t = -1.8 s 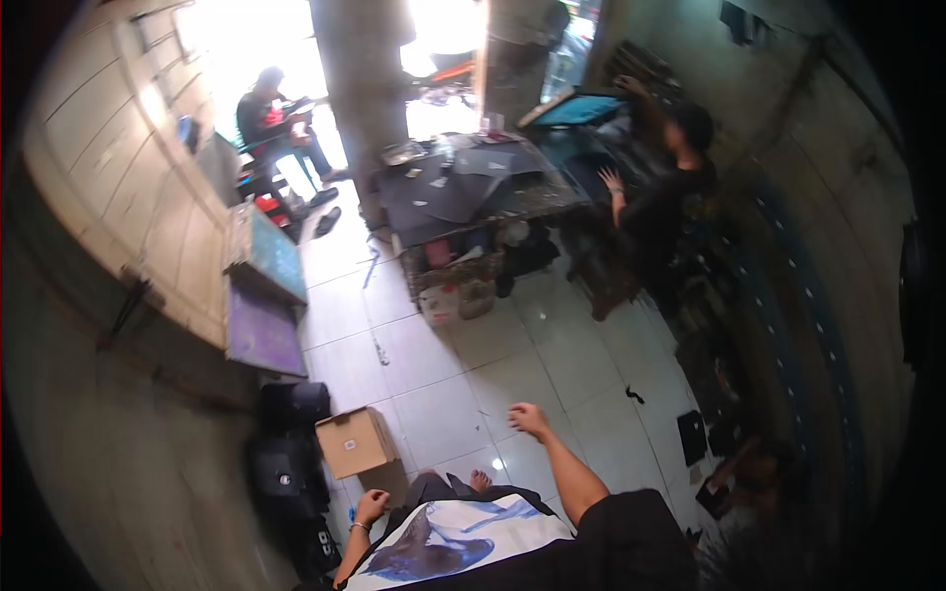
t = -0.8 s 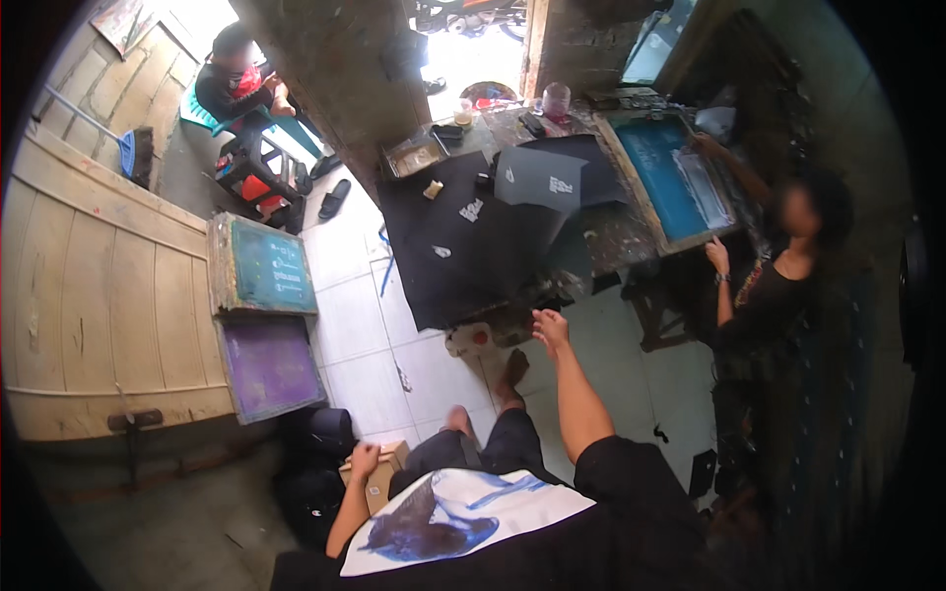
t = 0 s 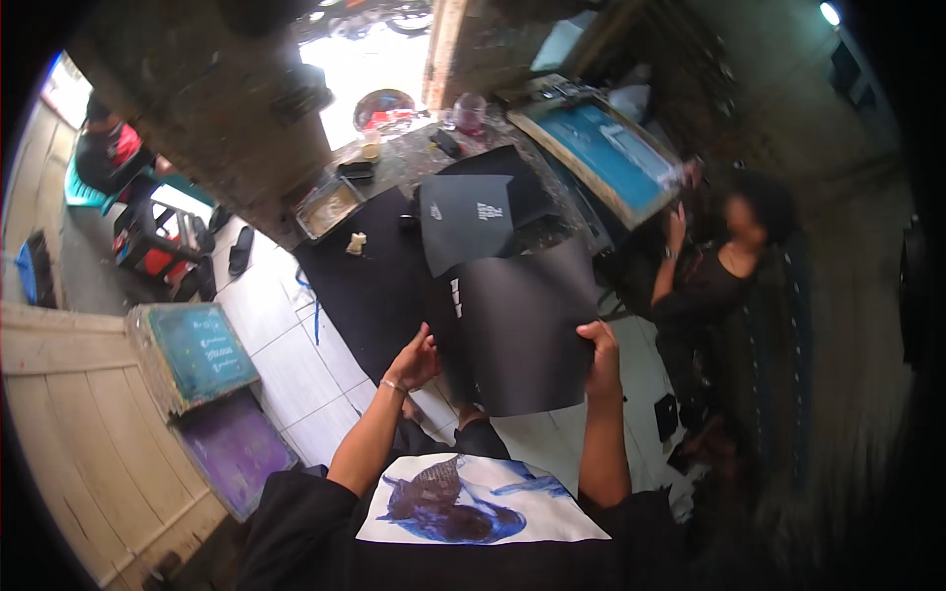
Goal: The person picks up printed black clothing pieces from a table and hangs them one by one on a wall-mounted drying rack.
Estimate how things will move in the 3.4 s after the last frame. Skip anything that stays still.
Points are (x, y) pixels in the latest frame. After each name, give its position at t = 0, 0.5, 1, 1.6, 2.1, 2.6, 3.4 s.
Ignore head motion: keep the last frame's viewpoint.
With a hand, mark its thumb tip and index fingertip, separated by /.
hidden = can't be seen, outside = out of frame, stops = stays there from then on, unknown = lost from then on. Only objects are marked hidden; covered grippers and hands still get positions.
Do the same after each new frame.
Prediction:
black fabric panel with white logos: (517, 332) (308, 363) (270, 348) (469, 360) (643, 454) (703, 469) (713, 473)
gray fabric panel with white logos: (467, 219) (467, 219) (485, 241) (653, 490) (636, 579) (652, 589) (758, 543)
left hand: (426, 326)/(439, 340) (303, 361)/(294, 365) (237, 342)/(239, 358) (545, 359)/(560, 351) (690, 449)/(701, 445) (726, 468)/(731, 465) (735, 465)/(739, 461)
right hand: (578, 330)/(574, 325) (479, 307)/(471, 313) (502, 282)/(501, 286) (651, 505)/(656, 499) (632, 583)/(641, 578) outside (759, 552)/(759, 551)

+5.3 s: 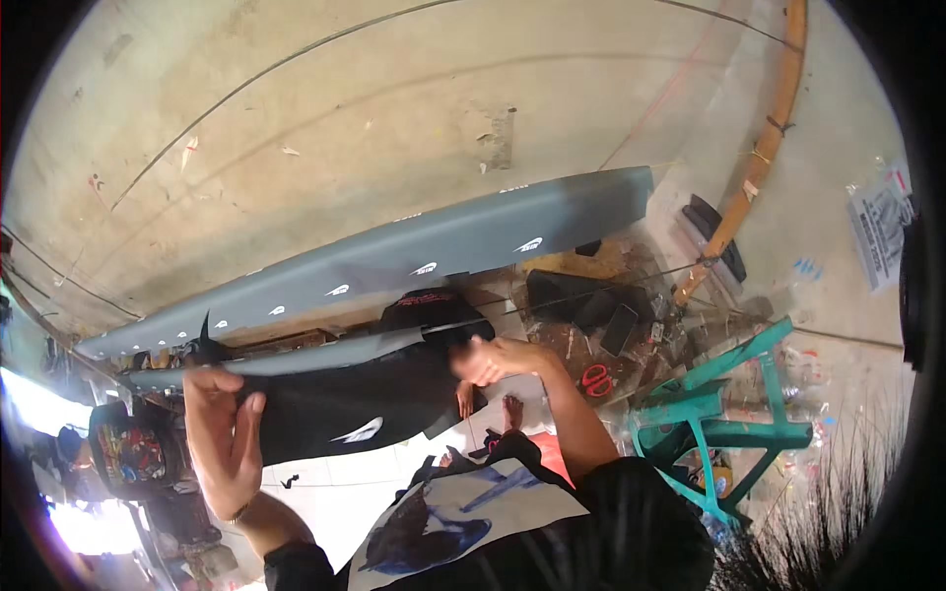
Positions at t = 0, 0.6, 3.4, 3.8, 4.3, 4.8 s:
black fabric panel with white logos: (347, 402) (629, 170) hidden hidden hidden hidden
black fabric panel with white logos: (137, 537) (137, 537) (137, 537) (137, 537) (140, 545) (115, 567)
left hand: (249, 406)/(229, 390) (476, 155)/(452, 117) unknown
right hand: (488, 331)/(480, 346) (736, 161)/(725, 152) (197, 544)/(200, 544) (168, 547)/(172, 547) (163, 545)/(165, 544) (120, 567)/(120, 565)

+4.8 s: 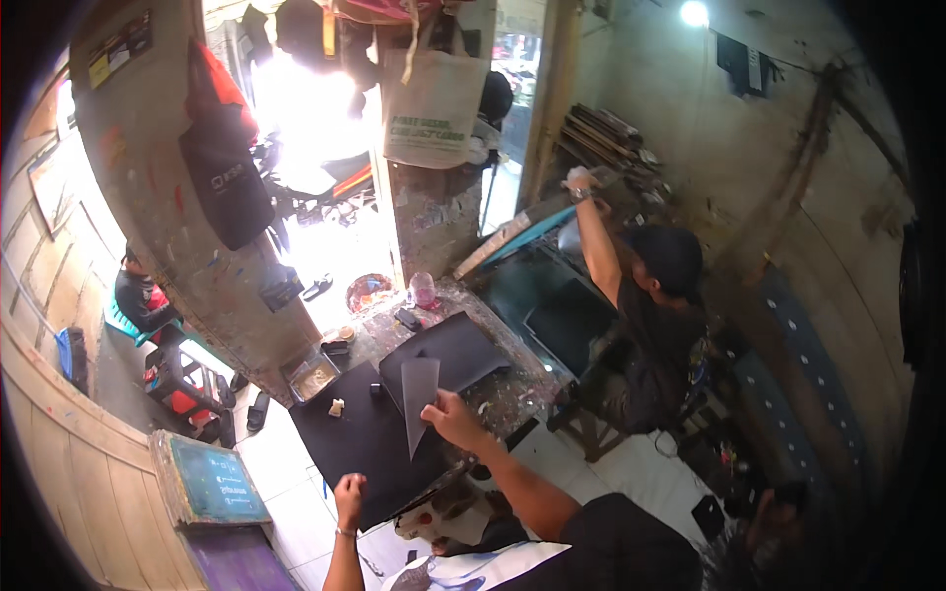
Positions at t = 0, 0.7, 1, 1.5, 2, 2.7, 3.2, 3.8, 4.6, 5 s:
black fabric panel with white logos: (420, 399) (702, 484) (741, 498) (773, 479) (805, 436) (844, 258) (820, 257) (813, 252) stops
left hand: (355, 477)/(363, 482) (558, 471)/(564, 471) (663, 452)/(663, 455) (742, 428)/(739, 430) (779, 395)/(779, 392) (819, 220)/(814, 211) (797, 211)/(793, 202) (864, 346)/(867, 341) (866, 421)/(864, 408) (861, 465)/(856, 457)
right hand: (423, 408)/(417, 401) (708, 474)/(709, 480) (781, 505)/(779, 504) (768, 527)/(778, 520) (798, 490)/(797, 488) (863, 293)/(865, 286) (841, 281)/(841, 277) (836, 268)/(836, 264) (837, 298)/(843, 295) (695, 459)/(691, 452)

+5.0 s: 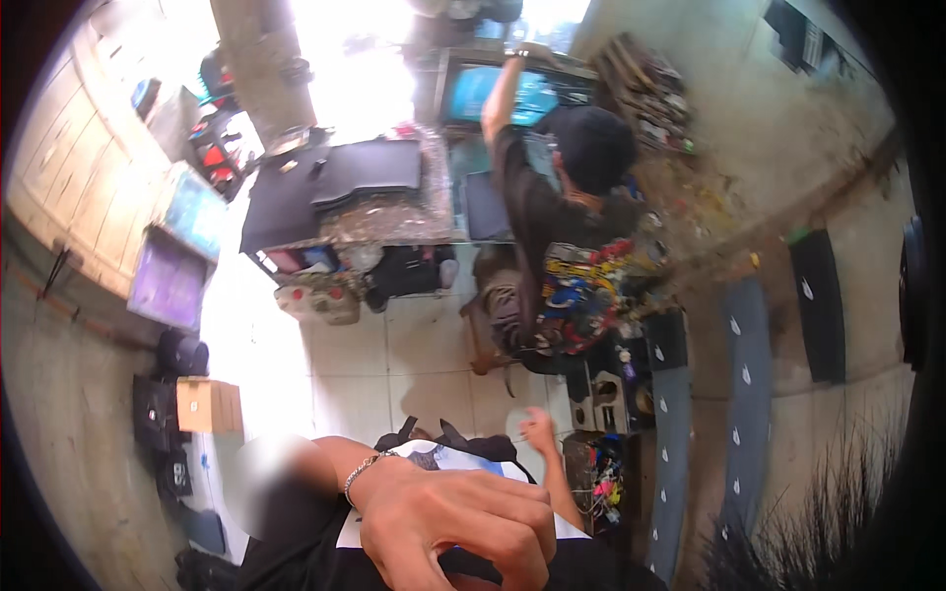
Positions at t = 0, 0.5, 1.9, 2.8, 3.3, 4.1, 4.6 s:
black fabric panel with white logos: (486, 207) (486, 207) (486, 207) (486, 207) (486, 207) (486, 207) (369, 196)
left hand: outside (209, 471)/(237, 445) (138, 116)/(138, 126) (162, 116)/(159, 127) (242, 281)/(238, 289) (252, 256)/(255, 262) (231, 306)/(232, 311)
right hand: (529, 422)/(532, 410) (460, 359)/(460, 357) (333, 377)/(331, 378) (324, 342)/(326, 345) (329, 336)/(331, 338) (387, 258)/(384, 258) (381, 229)/(372, 228)

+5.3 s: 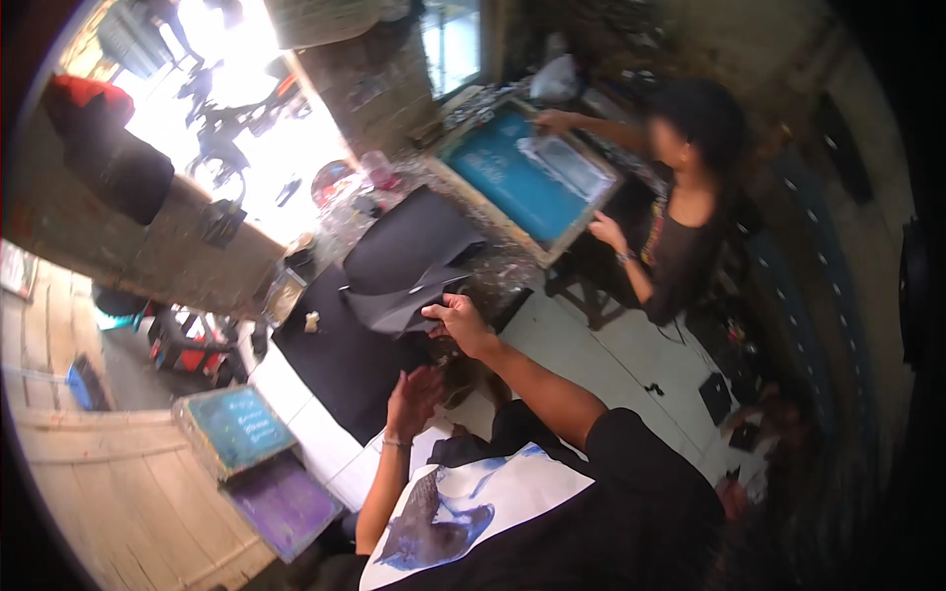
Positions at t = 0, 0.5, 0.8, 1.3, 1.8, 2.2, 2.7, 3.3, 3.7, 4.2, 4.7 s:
black fabric panel with white logos: (406, 303) (478, 364) (434, 366) (438, 401) (364, 405) (328, 356) (331, 434) (398, 435) (557, 413) (679, 393) (742, 339)
black fabric panel with white logos: hidden hidden hidden (526, 240) (526, 240) (412, 252) (424, 276) (616, 449) (739, 524) (789, 500) (870, 298)
left hand: (408, 375)/(428, 369) (428, 368)/(454, 359) (368, 370)/(390, 354) (303, 406)/(321, 387) (320, 435)/(326, 427) (286, 474)/(288, 465) (282, 453)/(284, 443) (400, 416)/(409, 411) (581, 419)/(590, 415) (701, 385)/(706, 383) (771, 325)/(773, 324)
right hand: (431, 309)/(429, 310) (583, 449)/(547, 422) (499, 449)/(475, 422) (546, 387)/(542, 379) (473, 355)/(469, 354) (432, 323)/(436, 330) (462, 300)/(464, 294) (671, 432)/(694, 423) (736, 511)/(750, 494) (792, 483)/(794, 481) unknown

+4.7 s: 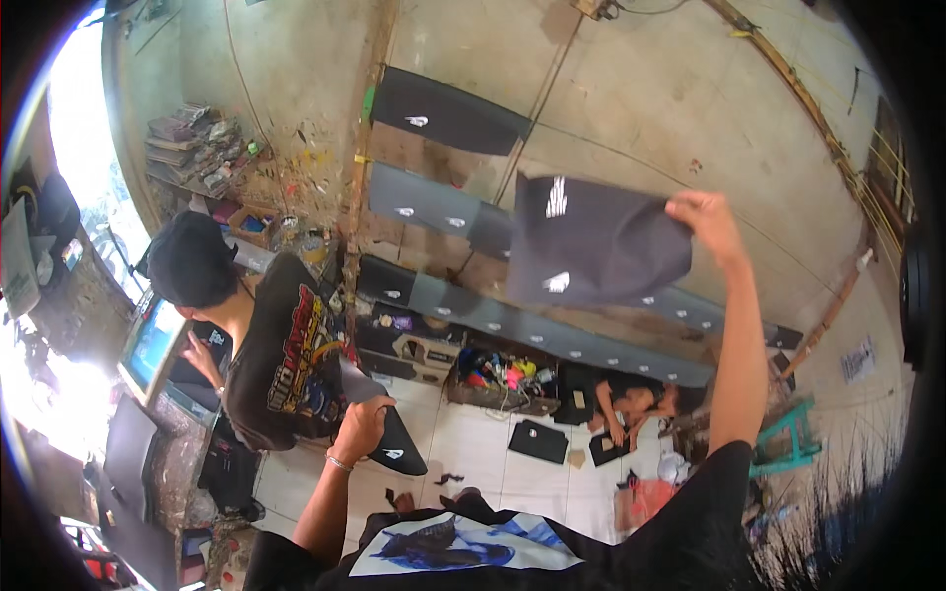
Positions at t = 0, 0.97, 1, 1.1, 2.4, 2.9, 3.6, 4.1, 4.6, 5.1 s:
black fabric panel with white logos: (387, 431) (452, 320) (452, 318) (452, 314) (423, 333) (421, 332) (392, 337) (422, 329) (406, 327) (444, 322)
black fabric panel with white logos: (599, 244) (508, 142) (509, 139) (500, 138) (588, 192) (562, 272) (561, 297) (538, 116) (525, 147) (506, 147)
left hand: (383, 409)/(392, 404) (431, 307)/(437, 299) (431, 303)/(436, 295) (430, 300)/(435, 292) (410, 334)/(409, 326) (474, 310)/(459, 306) (444, 321)/(421, 314) (429, 327)/(407, 324) (431, 323)/(409, 321) (443, 324)/(429, 320)
right hand: (672, 206)/(671, 206) (599, 136)/(598, 132) (601, 135)/(599, 131) (597, 136)/(596, 133) (604, 84)/(596, 83) (637, 179)/(631, 173) (629, 241)/(626, 237) (624, 68)/(616, 66) (608, 145)/(606, 135) (588, 151)/(592, 141)

